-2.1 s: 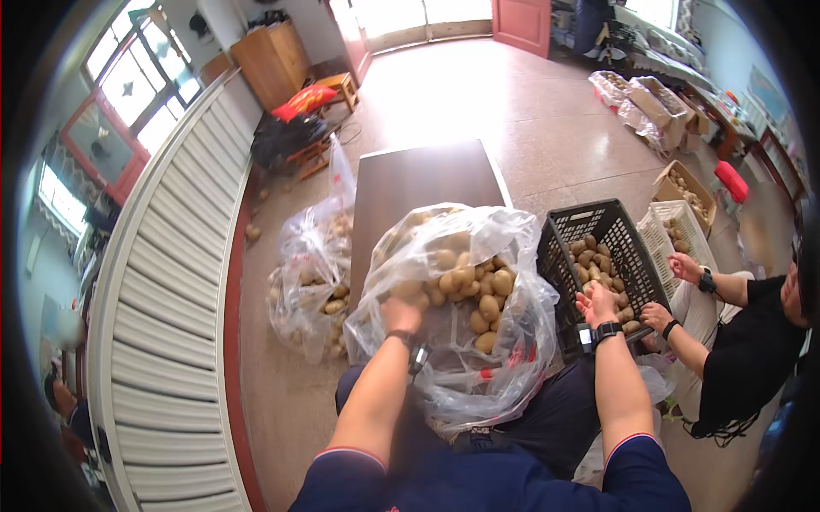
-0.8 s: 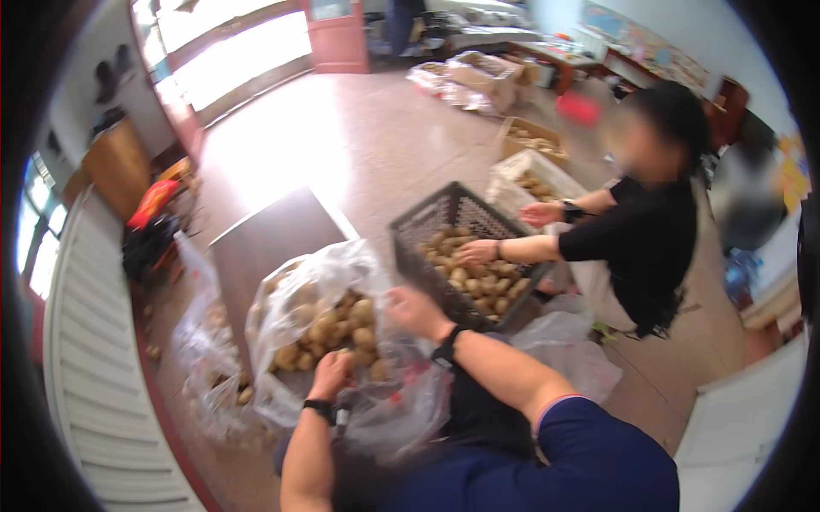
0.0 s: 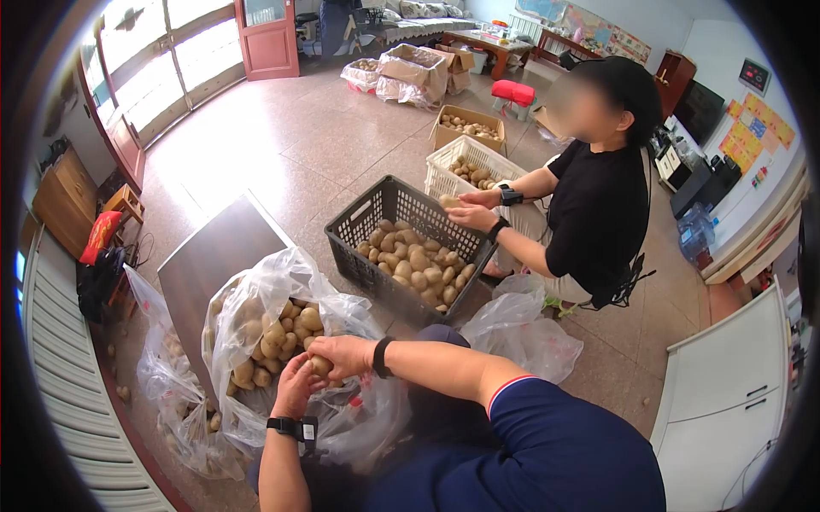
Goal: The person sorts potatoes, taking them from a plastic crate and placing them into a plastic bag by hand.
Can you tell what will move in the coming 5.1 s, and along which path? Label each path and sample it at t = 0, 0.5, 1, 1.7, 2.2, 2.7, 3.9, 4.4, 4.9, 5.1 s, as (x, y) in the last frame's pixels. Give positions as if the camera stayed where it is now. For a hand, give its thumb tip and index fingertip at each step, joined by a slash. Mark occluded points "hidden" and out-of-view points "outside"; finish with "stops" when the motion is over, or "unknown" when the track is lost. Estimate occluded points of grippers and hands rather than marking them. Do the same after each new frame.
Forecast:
potato: (320, 366) (334, 305) (380, 271) (407, 269) (411, 272) hidden hidden hidden hidden hidden
potato: (317, 364) (317, 364) (317, 364) (317, 364) (317, 364) (310, 373) (382, 268) (416, 272) stops
left hand: (311, 364)/(314, 354) (292, 377)/(290, 377) (280, 400)/(274, 397) (281, 410)/(273, 405) (297, 386)/(293, 389) (299, 366)/(303, 368) (306, 359)/(302, 356) (321, 362)/(305, 352) (327, 365)/(310, 358) (326, 367)/(306, 360)
right hand: (327, 377)/(311, 358) (326, 305)/(328, 300) (375, 255)/(375, 266) (404, 254)/(402, 272) (410, 261)/(408, 270) (336, 297)/(335, 293) (379, 256)/(375, 273) (414, 259)/(412, 274) (413, 266)/(412, 277) (411, 270)/(410, 277)

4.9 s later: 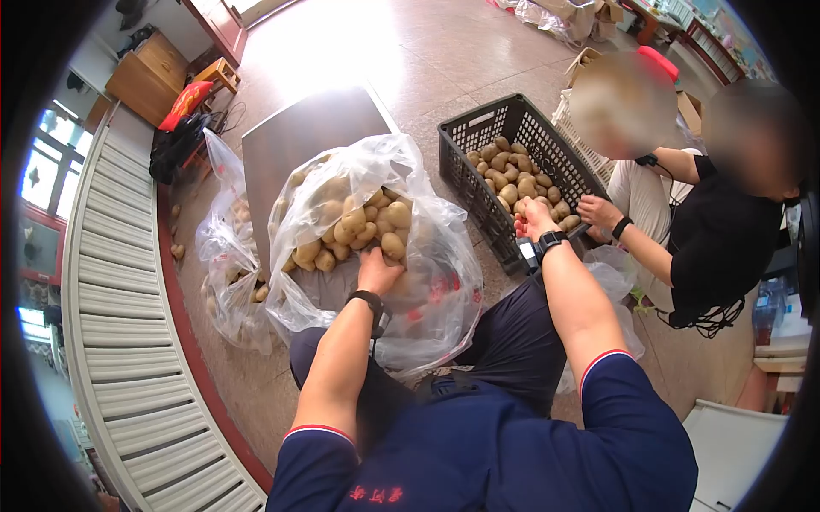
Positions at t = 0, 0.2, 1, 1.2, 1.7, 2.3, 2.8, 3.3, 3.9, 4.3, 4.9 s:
potato: hidden (389, 265) (393, 256) (408, 254) (420, 245) (492, 185) (533, 187) (533, 199) hidden hidden hidden
potato: hidden hidden hidden hidden hidden hidden hidden hidden (394, 266) (386, 258) (411, 257)
left hand: (400, 268)/(383, 255) (398, 270)/(379, 256) (393, 244)/(388, 243) (405, 244)/(406, 243) (398, 242)/(405, 241) (386, 271)/(375, 259) (395, 270)/(383, 247) (397, 272)/(390, 251) (396, 281)/(392, 255) (391, 265)/(380, 246) (412, 256)/(416, 248)
right hand: (524, 195)/(519, 206) (520, 198)/(517, 206) (428, 247)/(424, 224) (421, 266)/(412, 237) (422, 259)/(414, 233) (489, 180)/(484, 185) (531, 176)/(518, 190) (534, 186)/(522, 200) (530, 193)/(522, 197) (495, 182)/(493, 188) (427, 273)/(408, 247)

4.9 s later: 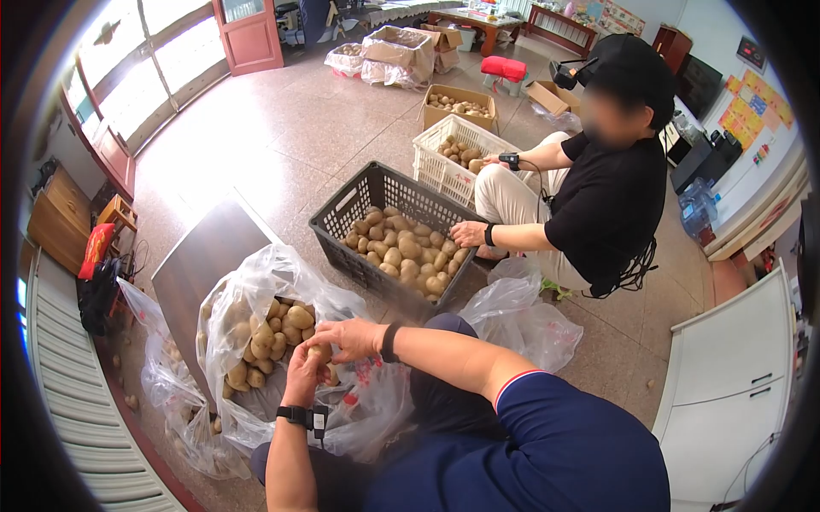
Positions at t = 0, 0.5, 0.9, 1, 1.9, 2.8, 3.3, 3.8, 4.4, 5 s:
potato: (316, 352) (321, 333) (356, 267) (375, 261) (418, 262) hidden hidden hidden hidden hidden
potato: (329, 375) (329, 375) (329, 375) (329, 375) (332, 372) (315, 357) (311, 358) (314, 351) (341, 277) (401, 266)
left hand: (318, 351)/(320, 342) (293, 350)/(300, 348) (308, 363)/(306, 356) (316, 368)/(312, 361) (336, 382)/(324, 371) (323, 364)/(310, 358) (326, 356)/(320, 341) (324, 353)/(318, 339) (304, 350)/(306, 341) (327, 366)/(329, 353)
right hand: (334, 361)/(310, 345) (332, 341)/(317, 326) (356, 263)/(355, 269) (374, 250)/(373, 266) (415, 246)/(412, 261) (342, 290)/(339, 279) (325, 362)/(307, 360) (325, 354)/(305, 345) (336, 288)/(336, 278) (401, 250)/(397, 263)

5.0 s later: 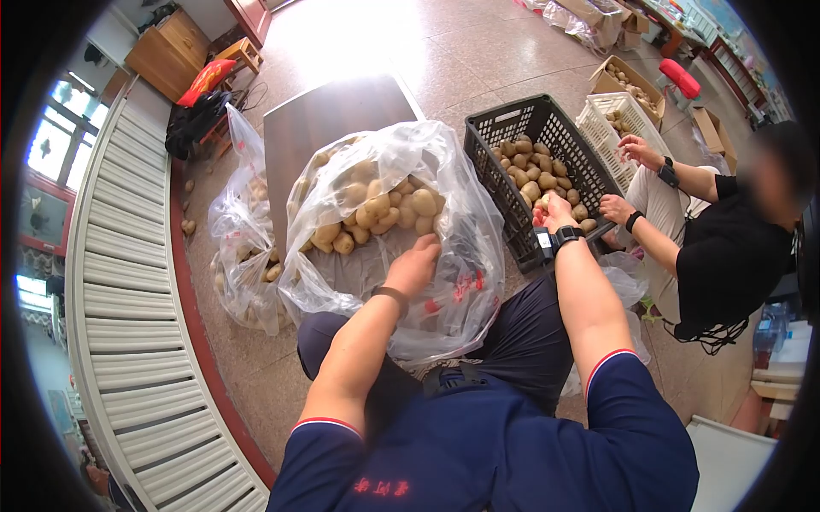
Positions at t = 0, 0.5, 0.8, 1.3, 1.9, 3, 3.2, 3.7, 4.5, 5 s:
potato: (432, 246) (427, 247) (423, 247) (430, 243) (452, 220) (546, 201) (531, 189) hidden hidden hidden
potato: hidden hidden hidden hidden hidden (441, 227) (436, 234) (424, 244) (431, 240) (449, 221)
left hand: (432, 263)/(441, 251) (424, 273)/(422, 254) (430, 241)/(428, 240) (422, 235)/(438, 234) (424, 233)/(435, 230) (441, 251)/(452, 236) (443, 255)/(449, 247) (429, 261)/(432, 253) (423, 240)/(426, 232) (422, 229)/(431, 232)
right hand: (550, 189)/(541, 199) (507, 184)/(507, 183) (468, 212)/(470, 197) (440, 259)/(428, 227) (455, 229)/(448, 203) (545, 183)/(534, 195) (538, 179)/(527, 192) (514, 181)/(507, 187) (445, 254)/(434, 224) (447, 234)/(448, 208)

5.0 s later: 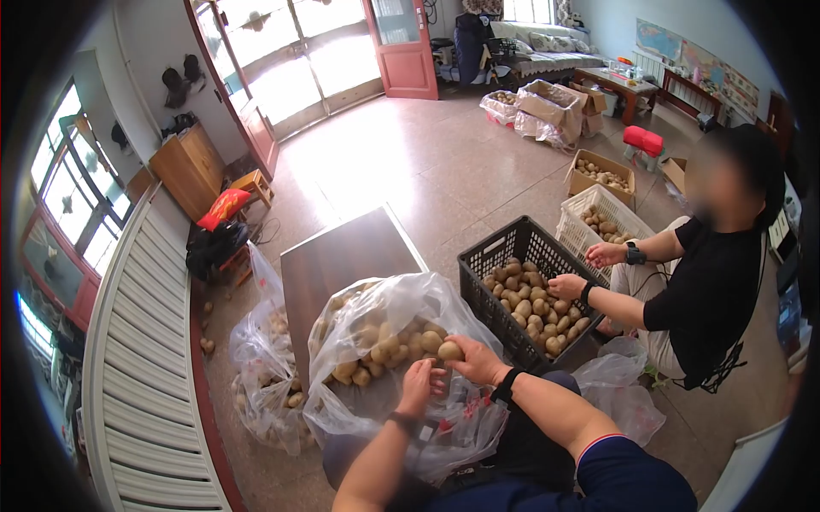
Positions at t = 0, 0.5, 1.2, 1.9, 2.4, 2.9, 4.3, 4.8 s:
potato: (450, 352) (521, 311) hidden hidden hidden hidden hidden hidden
left hand: (428, 361)/(436, 362) (421, 361)/(430, 367) (389, 368)/(388, 369) (366, 403)/(341, 413) (352, 408)/(349, 409) (346, 418)/(343, 421) (362, 382)/(357, 375) (338, 333)/(328, 321)
right hand: (449, 362)/(448, 341) (521, 299)/(516, 313) (495, 314)/(497, 318) (444, 370)/(470, 350) (442, 367)/(446, 367) (428, 375)/(432, 376) (460, 338)/(464, 337) (454, 334)/(458, 325)

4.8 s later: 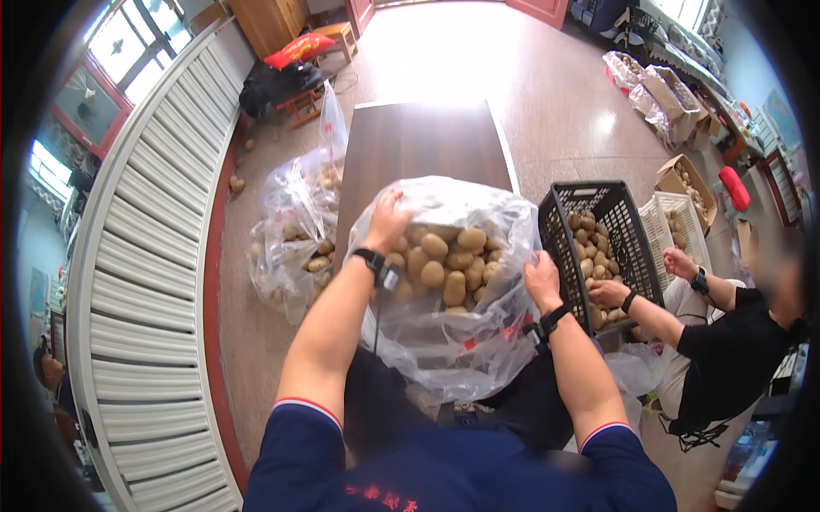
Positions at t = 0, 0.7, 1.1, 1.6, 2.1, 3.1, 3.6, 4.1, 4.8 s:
potato: hidden hidden hidden (434, 273) (437, 277) (516, 272) (600, 265) (602, 284) hidden
left hand: (408, 209)/(400, 192) (443, 231)/(444, 223) (438, 214)/(435, 213) (436, 276)/(418, 255) (445, 287)/(432, 266) (472, 279)/(471, 277) (470, 308)/(467, 285) (462, 301)/(458, 276) (464, 305)/(458, 288)
right hand: (529, 262)/(535, 254) (525, 268)/(544, 250) (524, 265)/(539, 249) (522, 267)/(540, 245) (521, 272)/(537, 250) (507, 280)/(518, 255) (608, 252)/(595, 267) (607, 271)/(593, 283) (577, 257)/(575, 258)

